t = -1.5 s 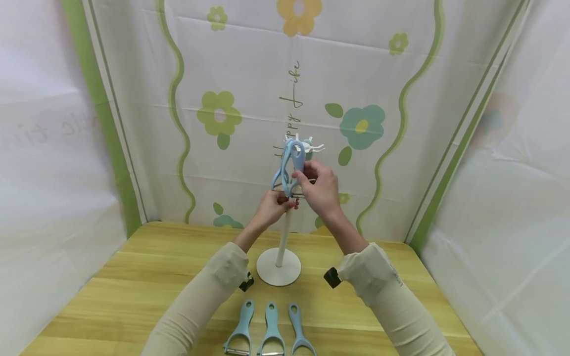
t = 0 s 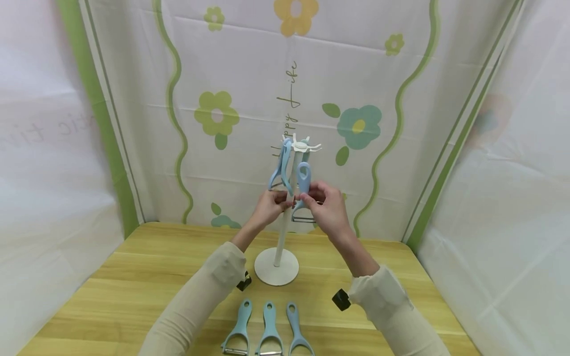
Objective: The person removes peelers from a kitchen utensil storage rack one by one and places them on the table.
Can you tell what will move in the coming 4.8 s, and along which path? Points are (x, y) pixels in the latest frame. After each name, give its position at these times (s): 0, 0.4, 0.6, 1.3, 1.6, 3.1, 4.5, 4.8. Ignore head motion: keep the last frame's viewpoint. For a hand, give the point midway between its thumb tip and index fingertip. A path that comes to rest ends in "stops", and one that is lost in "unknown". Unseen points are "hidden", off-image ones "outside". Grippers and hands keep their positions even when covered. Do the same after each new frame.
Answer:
slim blue peeler: (304, 193) (306, 201) (306, 206) (310, 222) (312, 229) (314, 257) (317, 288) (317, 294)
right hand: (300, 194) (302, 202) (302, 207) (306, 223) (309, 231) (311, 259) (314, 288) (315, 295)

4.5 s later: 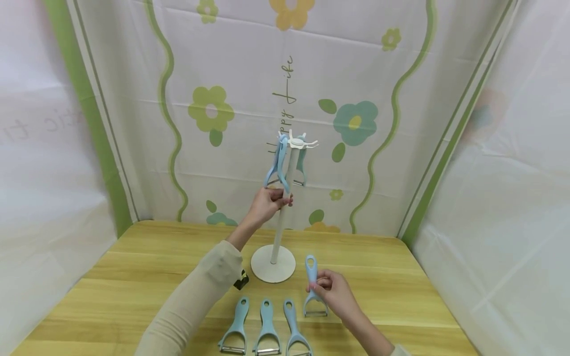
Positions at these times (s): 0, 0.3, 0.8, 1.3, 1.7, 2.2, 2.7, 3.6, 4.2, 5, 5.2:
slim blue peeler: (313, 286) (314, 292) (316, 304) (319, 312) (320, 317) (321, 321) (321, 323) stops
right hand: (311, 286) (312, 292) (315, 304) (318, 312) (319, 316) (321, 314) (322, 317) (323, 308) (323, 299) (315, 284) (315, 276)

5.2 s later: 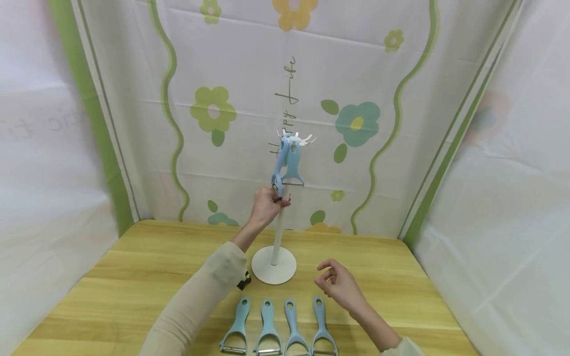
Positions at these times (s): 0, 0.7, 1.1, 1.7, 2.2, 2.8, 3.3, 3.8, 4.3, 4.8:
light aqua peeler with wide handle: (293, 165) (293, 165) (292, 164) (292, 163) (292, 162) (293, 162) (298, 168) (300, 176) (307, 185) (312, 196)
right hand: (317, 277) (306, 180) (292, 166) (289, 166) (290, 163) (291, 164) (296, 170) (300, 180) (305, 192) (310, 202)

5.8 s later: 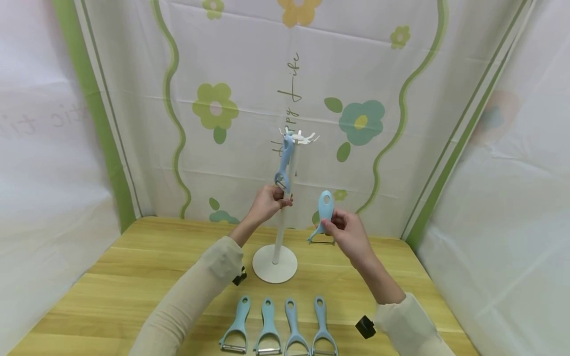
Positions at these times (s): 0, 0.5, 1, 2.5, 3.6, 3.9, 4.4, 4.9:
light aqua peeler with wide handle: (324, 217) (328, 224) (332, 236) (346, 280) (352, 309) (352, 319) (351, 322) (351, 325)
right hand: (322, 222) (326, 230) (330, 241) (345, 284) (352, 315) (351, 326) stops

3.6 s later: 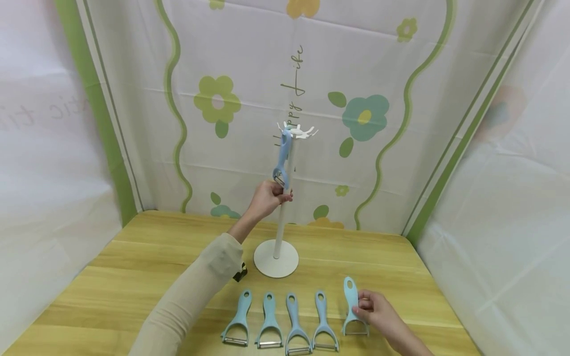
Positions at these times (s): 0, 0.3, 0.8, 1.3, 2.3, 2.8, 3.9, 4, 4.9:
light aqua peeler with wide handle: (354, 306) (353, 315) (351, 318) stops
periwinkle blue peeler: (282, 158) (282, 158) (282, 158) (282, 158) (282, 158) (282, 158) (282, 158) (282, 158) (304, 166)
right hand: (353, 311) (352, 322) (352, 324) (353, 322) (356, 308) (351, 298) (325, 218) (322, 204) (300, 164)

